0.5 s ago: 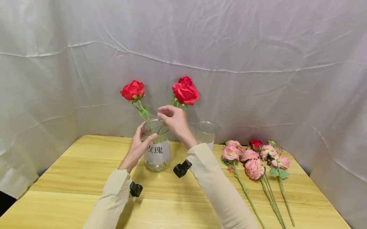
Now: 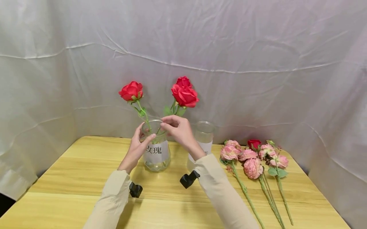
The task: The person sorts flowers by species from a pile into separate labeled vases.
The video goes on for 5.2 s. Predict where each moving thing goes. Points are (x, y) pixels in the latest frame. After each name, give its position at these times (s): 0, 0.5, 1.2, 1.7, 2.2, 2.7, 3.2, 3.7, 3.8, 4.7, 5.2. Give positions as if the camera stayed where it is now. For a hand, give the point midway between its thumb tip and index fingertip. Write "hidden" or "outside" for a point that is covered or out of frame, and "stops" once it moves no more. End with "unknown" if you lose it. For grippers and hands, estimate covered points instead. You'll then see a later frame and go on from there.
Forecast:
half-closed red rose with thin stem: (256, 149) (256, 149) (256, 149) (256, 149) (256, 149) (256, 149) (256, 149) (257, 151) (257, 151) (266, 140) (271, 138)
right hand: (162, 123) (181, 130) (217, 140) (243, 151) (267, 159) (269, 167) (267, 173) (267, 179) (267, 180) (270, 170) (263, 165)

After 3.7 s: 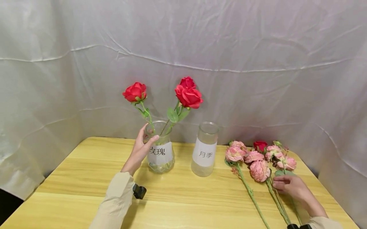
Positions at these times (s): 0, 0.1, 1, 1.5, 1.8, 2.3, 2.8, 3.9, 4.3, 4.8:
half-closed red rose with thin stem: (263, 153) (264, 153) (274, 143) (279, 140) (278, 140) (272, 138) (263, 129) (249, 99) (245, 95) (229, 89)
right hand: (274, 182) (274, 182) (277, 173) (269, 167) (265, 165) (257, 159) (245, 148) (225, 117) (217, 109) (203, 107)

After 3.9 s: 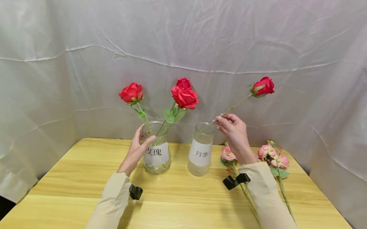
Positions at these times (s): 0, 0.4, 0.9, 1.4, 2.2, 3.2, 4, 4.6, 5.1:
open red rose with leafy stem: (139, 106) (139, 106) (139, 106) (139, 106) (139, 106) (139, 106) (132, 106) (117, 107) (108, 107)
half-closed red rose with thin stem: (244, 100) (239, 96) (224, 90) (211, 92) (201, 103) (196, 109) (187, 109) (172, 107) (165, 106)
wide glass vase labeled 玫瑰: (157, 151) (157, 151) (157, 151) (157, 151) (157, 151) (157, 151) (149, 151) (137, 151) (131, 151)
left hand: (149, 129) (150, 129) (150, 130) (150, 130) (149, 130) (150, 130) (141, 130) (127, 130) (120, 130)
right hand: (220, 117) (213, 110) (199, 107) (188, 112) (179, 121) (175, 131) (183, 159) (211, 165) (229, 168)

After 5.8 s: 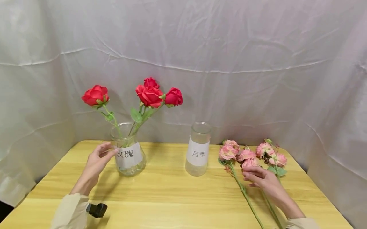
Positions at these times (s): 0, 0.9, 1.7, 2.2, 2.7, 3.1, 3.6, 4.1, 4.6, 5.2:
pink flower sprig with green bud: (232, 164) (232, 164) (232, 164) (232, 164) (232, 164) (232, 164) (233, 166) (227, 165) (230, 156) (246, 145)
left hand: (115, 146) (131, 162) (183, 154) (197, 147) stops
right hand: (245, 171) (243, 172) (241, 171) (239, 172) (240, 175) (242, 179) (244, 187) (242, 187) (236, 181) (243, 167)

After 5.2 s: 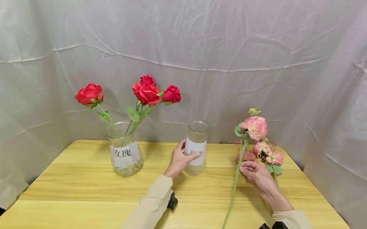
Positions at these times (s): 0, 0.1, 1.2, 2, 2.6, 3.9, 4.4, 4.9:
pink flower sprig with green bud: (244, 144) (251, 142) (255, 114) (270, 93) (258, 93) (227, 93) (213, 106) (213, 107)
right hand: (241, 166) (244, 162) (244, 126) (252, 102) (241, 105) (215, 112) (208, 123) (213, 128)

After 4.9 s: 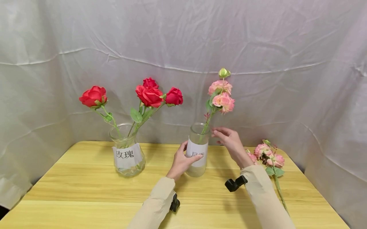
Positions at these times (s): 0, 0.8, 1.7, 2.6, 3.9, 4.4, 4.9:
pink flower sprig with two large blooms: (251, 158) (251, 158) (251, 158) (251, 158) (251, 173) (240, 170) (247, 153)
right hand: (214, 130) (238, 145) (260, 164) (263, 181) (264, 195) (258, 194) (254, 179)

